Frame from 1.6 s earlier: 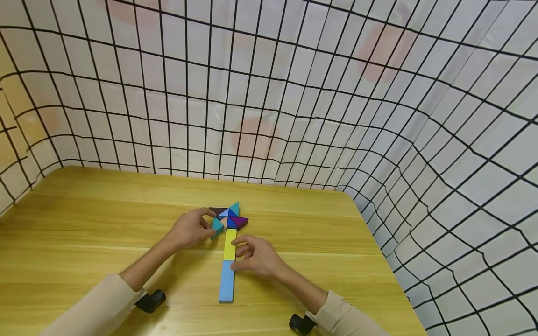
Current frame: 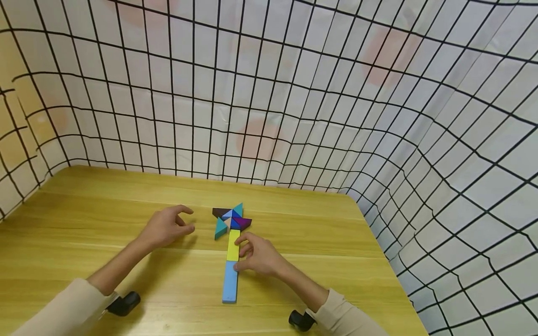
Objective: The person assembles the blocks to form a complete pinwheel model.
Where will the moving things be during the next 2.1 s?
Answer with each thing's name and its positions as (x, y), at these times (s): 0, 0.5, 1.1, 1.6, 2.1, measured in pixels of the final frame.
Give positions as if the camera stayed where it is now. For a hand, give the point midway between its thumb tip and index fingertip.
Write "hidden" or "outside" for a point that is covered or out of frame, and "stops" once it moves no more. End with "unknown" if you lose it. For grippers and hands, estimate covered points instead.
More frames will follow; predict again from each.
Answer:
left hand: (199, 221) (219, 224) (223, 226) stops

